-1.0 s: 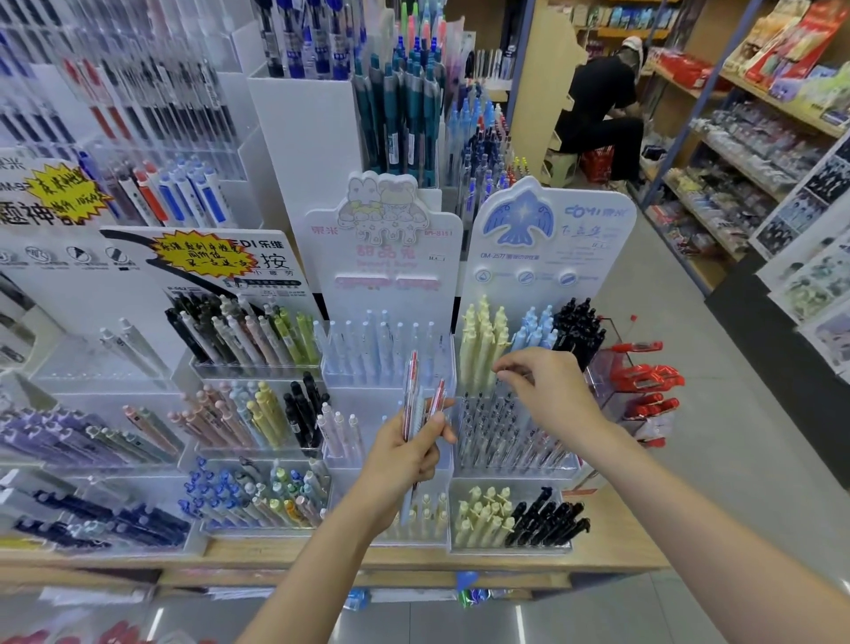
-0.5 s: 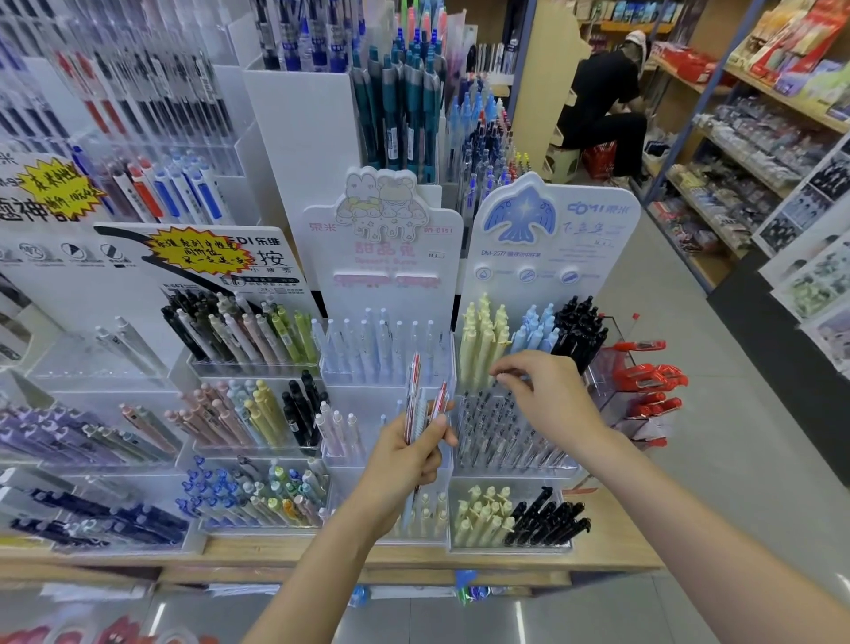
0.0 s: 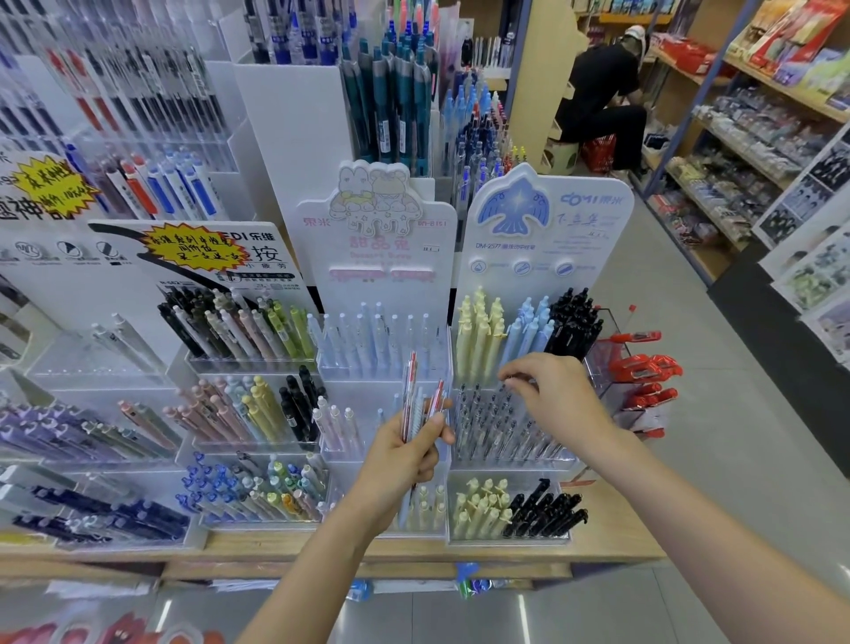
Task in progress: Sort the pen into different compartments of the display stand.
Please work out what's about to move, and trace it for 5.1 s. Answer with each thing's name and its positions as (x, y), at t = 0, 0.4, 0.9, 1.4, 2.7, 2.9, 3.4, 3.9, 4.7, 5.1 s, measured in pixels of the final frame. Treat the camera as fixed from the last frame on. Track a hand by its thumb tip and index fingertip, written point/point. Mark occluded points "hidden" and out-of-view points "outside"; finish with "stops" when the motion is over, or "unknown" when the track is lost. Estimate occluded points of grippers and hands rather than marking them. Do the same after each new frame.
clear pen with red accents: (434, 405) (448, 397) (492, 417) (554, 387) (565, 425) (564, 425) hidden hidden hidden hidden
clear pen with red accents: (409, 396) (423, 388) (463, 387) (470, 382) (503, 386) (494, 387) (504, 404) (573, 399) (561, 426) hidden
pale blue pen: (414, 445) (426, 440) (452, 466) hidden (502, 424) (496, 423) (505, 424) (495, 415) (484, 422) (457, 412)
left hand: (436, 415)/(450, 405) (452, 409)/(464, 397) (486, 409)/(507, 418) (486, 393)/(492, 394) (510, 402)/(527, 403) (503, 405)/(518, 406) (510, 419)/(521, 422) (502, 406)/(515, 417) (491, 405)/(502, 402) (461, 398)/(469, 386)
right hand: (510, 377)/(498, 372) (492, 380)/(481, 372) (502, 381)/(497, 380) (565, 361)/(565, 356) (566, 395)/(570, 422) (565, 393)/(571, 418) (518, 360)/(515, 358) (589, 371)/(581, 355) (571, 392)/(557, 399) (559, 386)/(561, 368)

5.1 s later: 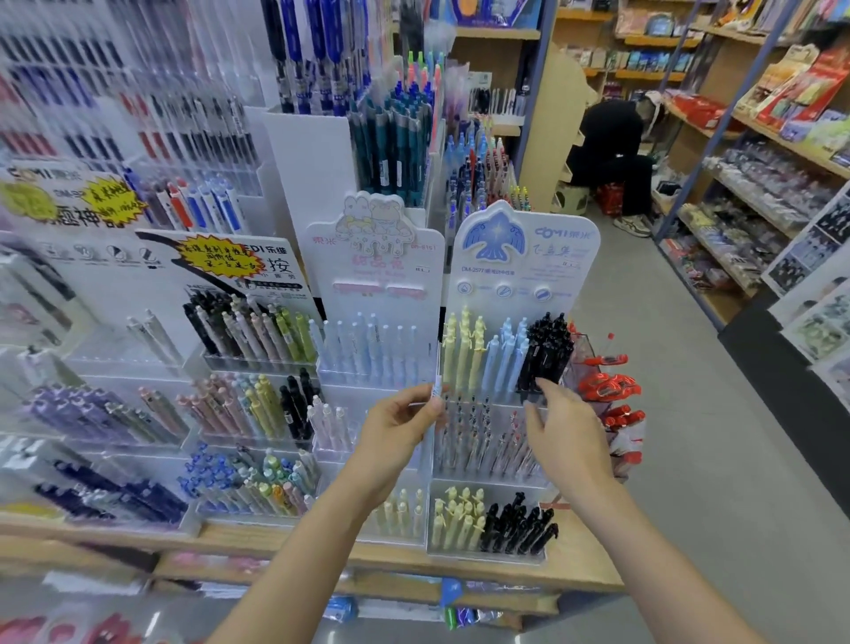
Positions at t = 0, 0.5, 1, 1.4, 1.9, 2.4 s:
pale blue pen: (433, 414) (382, 370) (429, 327) (426, 343) (426, 355) (425, 355)
left hand: (437, 402)/(445, 393) (395, 369)/(384, 363) (330, 404)/(333, 387) (320, 411)/(329, 404) stops
right hand: (531, 400)/(535, 384) (392, 335)/(392, 337) (438, 293)/(437, 300) (432, 307)/(430, 309) (421, 334)/(429, 329) (420, 340)/(428, 328)

